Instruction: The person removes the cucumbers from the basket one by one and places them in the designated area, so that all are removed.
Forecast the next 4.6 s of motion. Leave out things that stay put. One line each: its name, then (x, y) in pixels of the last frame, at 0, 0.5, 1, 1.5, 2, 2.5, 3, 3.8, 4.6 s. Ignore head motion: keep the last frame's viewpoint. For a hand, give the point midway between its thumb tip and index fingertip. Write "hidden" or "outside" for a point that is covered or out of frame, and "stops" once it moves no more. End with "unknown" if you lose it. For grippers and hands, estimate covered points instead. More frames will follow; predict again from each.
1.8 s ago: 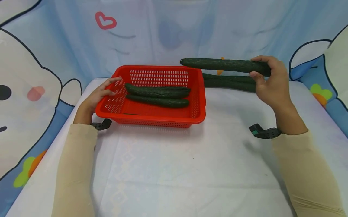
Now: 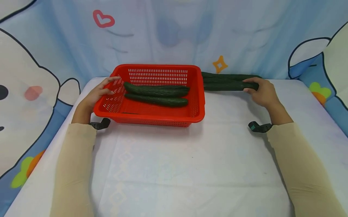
right hand: (251, 84) (251, 87) (251, 88) (252, 89) (237, 85) (205, 102) (180, 113) (176, 118) (174, 112)

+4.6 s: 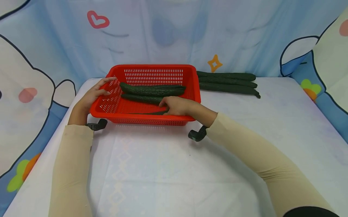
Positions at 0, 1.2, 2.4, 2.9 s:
long dark green cucumber: (155, 113) (152, 109) (161, 95) (199, 77)
right hand: (171, 111) (165, 109) (188, 95) (226, 82)

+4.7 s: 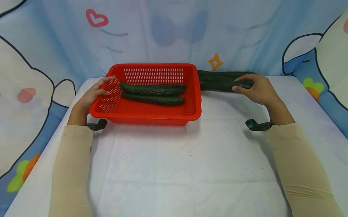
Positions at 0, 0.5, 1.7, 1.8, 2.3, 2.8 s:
long dark green cucumber: (224, 86) (224, 91) (224, 93) stops
right hand: (242, 86) (243, 91) (243, 94) (243, 94) (239, 89) (209, 95)

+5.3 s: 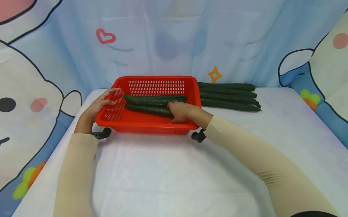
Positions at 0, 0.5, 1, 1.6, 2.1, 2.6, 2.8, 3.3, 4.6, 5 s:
thick glossy cucumber: (154, 110) (154, 112) (154, 112) (154, 113) (155, 112) (156, 111) (156, 110) (157, 108) (170, 101) (196, 104)
right hand: (178, 115) (177, 115) (178, 116) (178, 115) (174, 113) (173, 113) (172, 111) (170, 108) (201, 105) (225, 108)

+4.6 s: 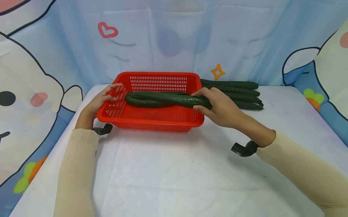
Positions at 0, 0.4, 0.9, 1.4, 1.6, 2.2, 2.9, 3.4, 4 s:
thick glossy cucumber: (173, 99) (200, 102) (237, 99) (241, 101) (236, 106) (230, 106) (230, 108) (226, 107) (226, 107)
right hand: (204, 103) (228, 107) (263, 104) (267, 107) (258, 110) (250, 107) (249, 109) (245, 102) (195, 92)

